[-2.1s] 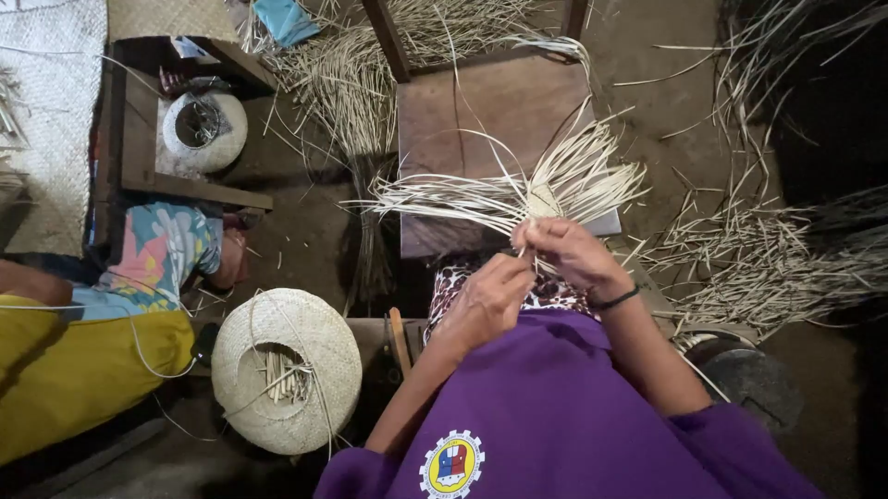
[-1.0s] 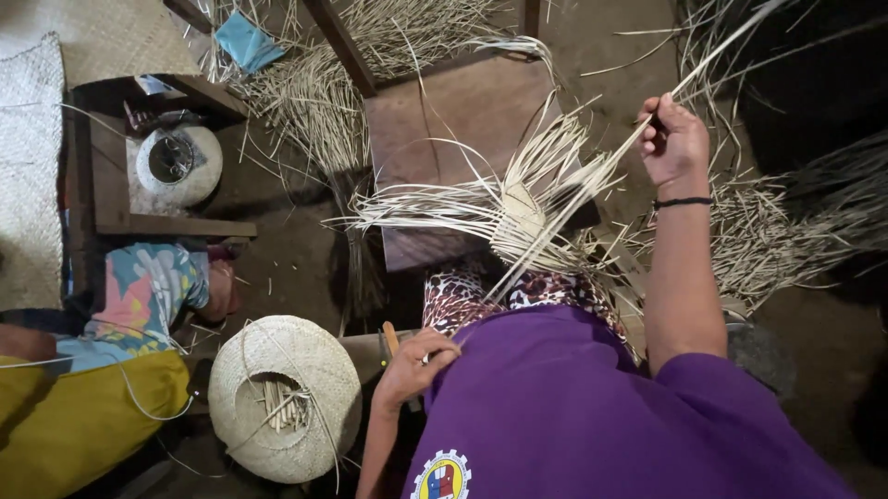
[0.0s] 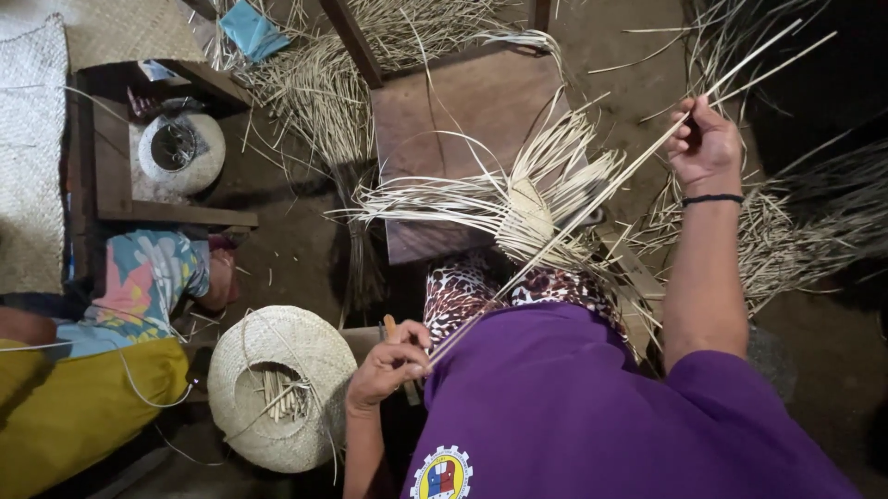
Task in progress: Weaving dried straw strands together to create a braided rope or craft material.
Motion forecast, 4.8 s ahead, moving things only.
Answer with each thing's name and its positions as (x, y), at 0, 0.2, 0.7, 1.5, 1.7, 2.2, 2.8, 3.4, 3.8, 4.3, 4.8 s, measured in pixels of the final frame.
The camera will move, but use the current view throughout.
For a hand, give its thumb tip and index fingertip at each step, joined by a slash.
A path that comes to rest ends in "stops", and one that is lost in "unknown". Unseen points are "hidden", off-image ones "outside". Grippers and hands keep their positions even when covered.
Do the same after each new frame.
partly woven straw piece with loose ends: (527, 212) (527, 212) (522, 202) (515, 227) (514, 232) (516, 239) (499, 231) (498, 242) (491, 243) (491, 239) (495, 230)
long split straw strand: (597, 202) (604, 184) (485, 196) hidden hidden hidden hidden hidden hidden hidden hidden
left hand: (423, 371)/(431, 369) (429, 338)/(431, 345) (503, 237)/(504, 234) (468, 244)/(455, 255) (495, 237)/(495, 248) (507, 256)/(508, 251) (477, 265)/(480, 260) (481, 254)/(483, 252) (480, 250)/(482, 251) (486, 244)/(486, 238) (487, 245)/(490, 241)
right hand: (697, 97)/(688, 104) (726, 85)/(714, 87) (518, 242)/(513, 231) (506, 205)/(506, 204) (505, 210)/(506, 208) (507, 221)/(512, 218) (503, 195)/(506, 187) (525, 243)/(482, 213) (517, 240)/(481, 234) (481, 240)/(470, 233) (505, 249)/(500, 242)

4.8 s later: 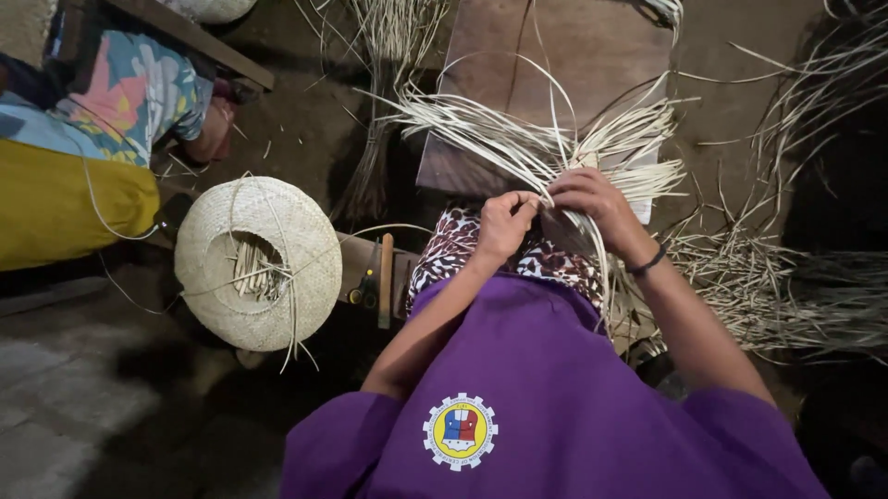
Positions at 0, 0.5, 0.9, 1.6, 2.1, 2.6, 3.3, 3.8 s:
left hand: (534, 203)/(539, 200) (520, 219)/(526, 213) (536, 206)/(536, 204) (527, 203)/(536, 205) (530, 201)/(536, 208) (523, 207)/(520, 212) (522, 216)/(526, 221) (526, 214)/(534, 212)
right hand: (556, 213)/(553, 205) (554, 215)/(554, 207) (550, 215)/(547, 206) (542, 217)/(536, 203) (541, 191)/(526, 180) (534, 196)/(528, 193) (541, 190)/(531, 189) (548, 203)/(542, 196)

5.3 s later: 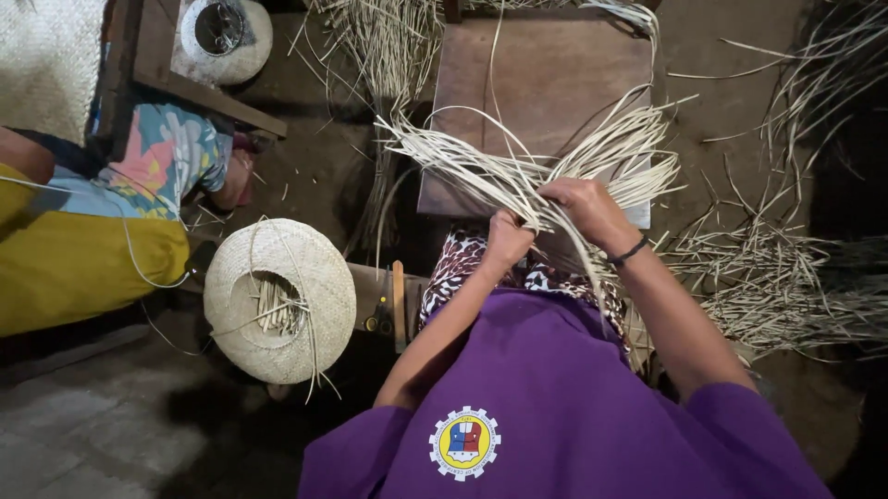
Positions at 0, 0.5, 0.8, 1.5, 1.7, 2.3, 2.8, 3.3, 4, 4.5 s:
partly woven straw piece with loose ends: (572, 208) (584, 212) (578, 238) (582, 214) (600, 202) stops
long split straw strand: hidden hidden hidden (578, 211) (567, 206) (387, 133) (568, 113) (570, 251) (577, 252) (580, 251)
left hand: (532, 225)/(532, 229) (536, 216)/(533, 223) (538, 221)/(543, 224) (512, 197)/(519, 187) (473, 169)/(480, 154) (455, 141)/(383, 121) (545, 216)/(542, 219) (562, 278)/(561, 270) (573, 263)/(565, 267) (578, 263)/(574, 267)
right hand: (552, 202)/(539, 197) (508, 244)/(522, 216) (547, 189)/(543, 202) (561, 235)/(566, 240) (600, 254)/(603, 252) (663, 237)/(693, 228) (570, 236)/(569, 227) (598, 230)/(601, 220) (587, 239)/(590, 228) (594, 237)/(594, 224)

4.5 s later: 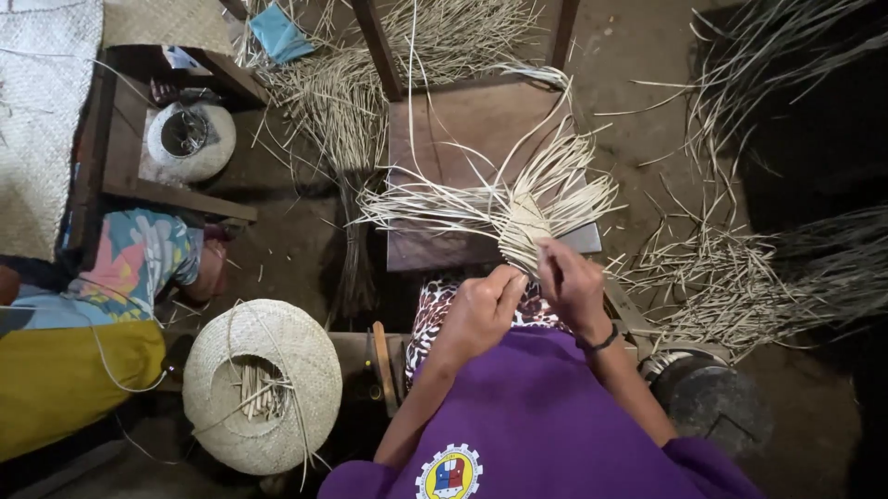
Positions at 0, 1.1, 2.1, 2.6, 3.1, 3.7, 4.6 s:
partly woven straw piece with loose ends: (524, 226) (524, 226) (498, 241) (489, 240) (491, 245) (500, 250) (500, 232)
long split straw strand: (527, 274) (514, 254) (453, 212) (369, 203) hidden hidden hidden
left hand: (521, 283)/(520, 288) (488, 259)/(489, 264) (446, 211)/(445, 217) (459, 247)/(457, 256) (479, 243)/(477, 241) (488, 243)/(487, 239) (495, 245)/(486, 256)
right hand: (540, 260)/(538, 249) (563, 250)/(564, 241) (494, 291)/(506, 282) (494, 285)/(501, 283) (508, 276)/(508, 275) (508, 240)/(508, 225) (518, 278)/(506, 268)

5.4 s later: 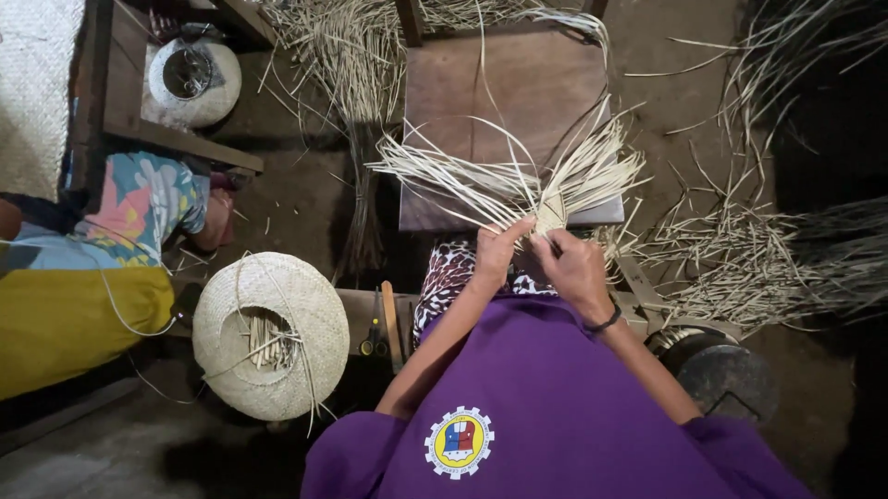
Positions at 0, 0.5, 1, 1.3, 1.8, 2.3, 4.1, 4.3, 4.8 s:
left hand: (538, 220)/(531, 218) (524, 210)/(526, 216) (538, 224)/(538, 227) (544, 226)/(543, 229) (519, 207)/(524, 216) (529, 206)/(526, 206) (526, 211)/(522, 215) (520, 214)/(517, 216) (528, 200)/(522, 225)
right hand: (532, 243)/(543, 252) (534, 245)/(541, 260) (550, 248)/(556, 262) (551, 247)/(563, 261) (580, 276)/(586, 278) (561, 292)/(568, 288) (495, 250)/(494, 226) (457, 329)/(453, 327) (530, 238)/(540, 264)

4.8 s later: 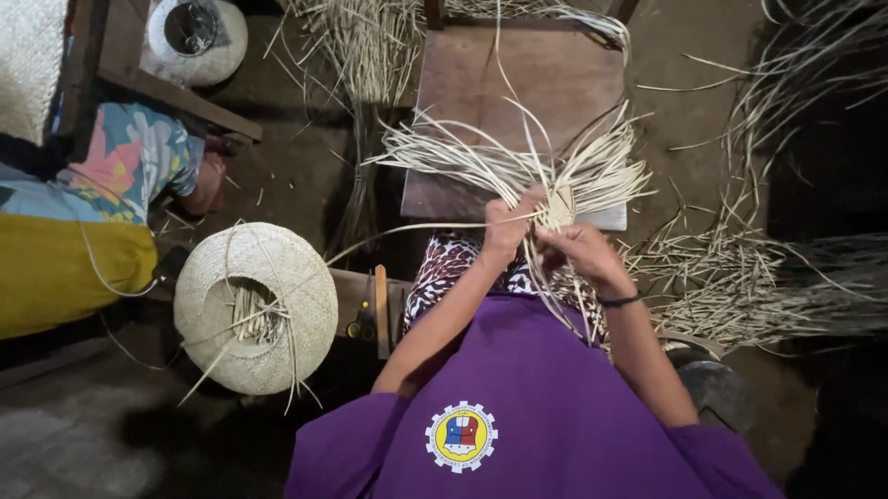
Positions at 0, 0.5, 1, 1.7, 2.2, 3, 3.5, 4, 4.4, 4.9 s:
left hand: (538, 193)/(529, 218) (518, 225)/(504, 221) (520, 227)/(516, 226) (527, 223)/(522, 220) (524, 221)/(524, 219) (524, 224)/(525, 221) (521, 223)/(524, 217) (513, 219)/(521, 220) (525, 219)/(521, 217) (521, 217)/(524, 217)
right hand: (538, 231)/(544, 259) (535, 234)/(544, 258) (548, 237)/(556, 255) (559, 230)/(554, 190) (552, 229)/(538, 204) (541, 226)/(528, 217) (540, 226)/(537, 214) (541, 227)/(544, 219) (536, 229)/(538, 219) (530, 214)/(532, 203)

